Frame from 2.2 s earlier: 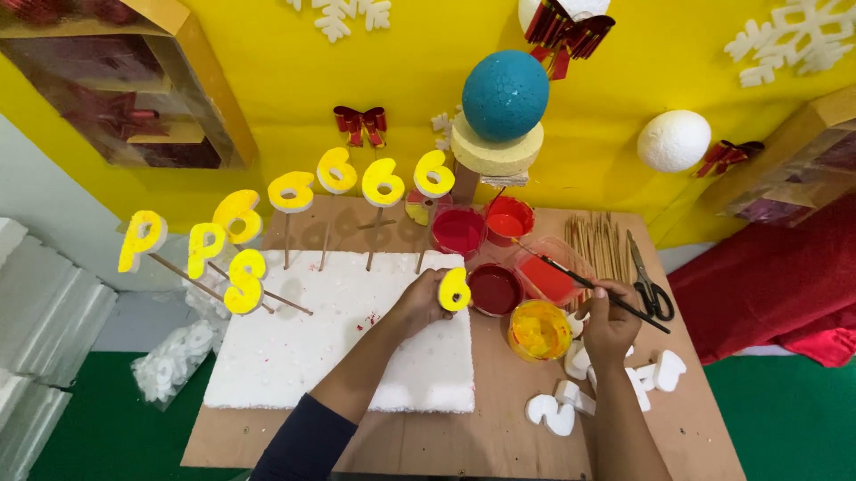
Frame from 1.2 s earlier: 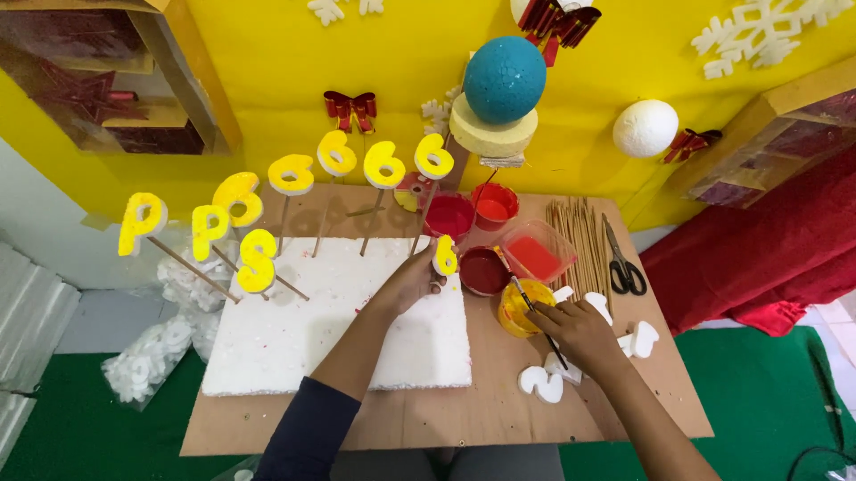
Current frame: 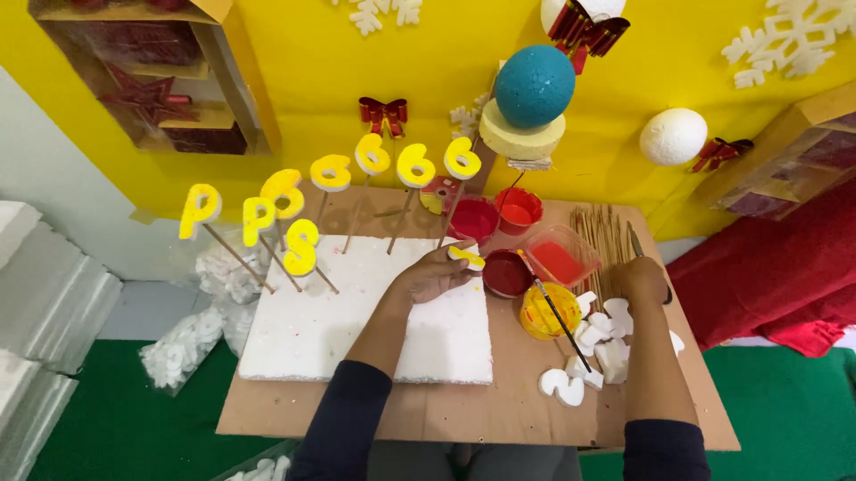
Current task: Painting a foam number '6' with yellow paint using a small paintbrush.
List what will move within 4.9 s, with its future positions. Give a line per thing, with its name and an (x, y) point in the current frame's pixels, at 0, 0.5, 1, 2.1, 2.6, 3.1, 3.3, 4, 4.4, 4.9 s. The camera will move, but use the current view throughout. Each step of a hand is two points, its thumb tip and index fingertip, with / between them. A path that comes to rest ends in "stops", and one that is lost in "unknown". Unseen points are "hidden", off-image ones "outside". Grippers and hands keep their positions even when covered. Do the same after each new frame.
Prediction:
yellow-painted foam number 6: (465, 257) (473, 251) (480, 254) (461, 232) stops
wooden skewer: hidden (758, 252) (521, 257) (487, 290) stops
left hand: (471, 263)/(474, 240) (466, 248)/(480, 243) (481, 254)/(486, 252) (446, 226)/(466, 233) (444, 225)/(465, 233) (445, 227)/(465, 231) (444, 227)/(465, 230) (446, 227)/(463, 233) stops
right hand: (616, 276)/(626, 281) (703, 276)/(701, 278) (529, 308)/(517, 293) (495, 329)/(491, 321) (489, 330)/(488, 326) (491, 331)/(489, 327) (489, 331)/(489, 326) (492, 323)/(489, 322) stops

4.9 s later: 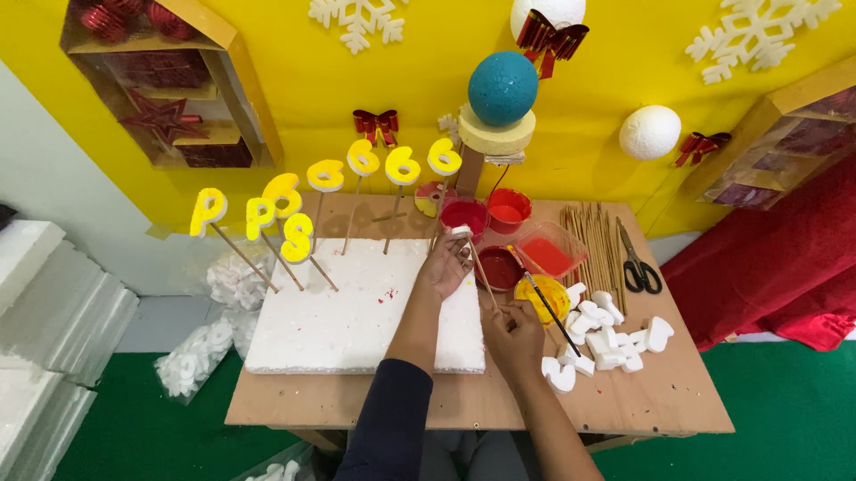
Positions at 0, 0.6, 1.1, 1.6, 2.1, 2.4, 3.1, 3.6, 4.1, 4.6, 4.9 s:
yellow-painted foam number 6: (460, 231) (461, 232) (464, 232) (464, 234) (466, 235) (463, 233) (464, 232) (465, 232) (464, 233) (482, 226) (515, 227)
wooden skewer: (484, 278) (483, 279) (484, 279) (483, 280) (483, 281) (480, 279) (482, 277) (485, 275) (485, 276) (492, 277) (513, 279)
left hand: (450, 227)/(465, 233) (452, 228)/(466, 232) (453, 228)/(467, 230) (454, 230)/(469, 229) (455, 231)/(469, 230) (452, 228)/(464, 230) (453, 229)/(463, 233) (454, 227)/(465, 227) (453, 228)/(464, 228) (421, 220)/(464, 219) (455, 221)/(479, 224)

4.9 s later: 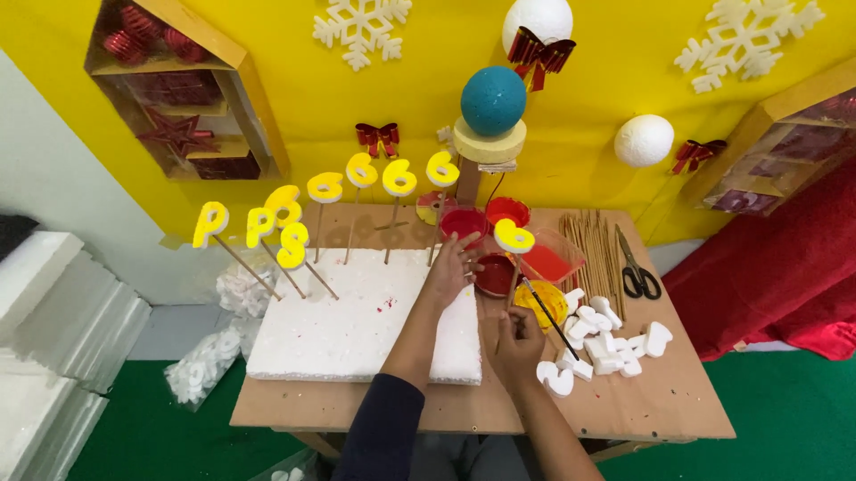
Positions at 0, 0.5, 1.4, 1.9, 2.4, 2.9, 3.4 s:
yellow-painted foam number 6: (514, 237) (547, 264) (454, 263) (568, 260) (522, 195) (489, 185) (483, 176)
wooden skewer: (512, 289) (522, 300) (473, 297) (521, 292) (480, 236) (466, 233) (464, 230)
left hand: (455, 232)/(479, 235) (452, 322)/(447, 292) (422, 328)/(408, 296) (421, 332)/(408, 304) stops
right hand: (505, 311)/(503, 312) (515, 311)/(502, 314) (478, 303)/(472, 303) (483, 277)/(491, 277) (464, 243)/(472, 251) (452, 242)/(460, 245) (453, 241)/(456, 244)

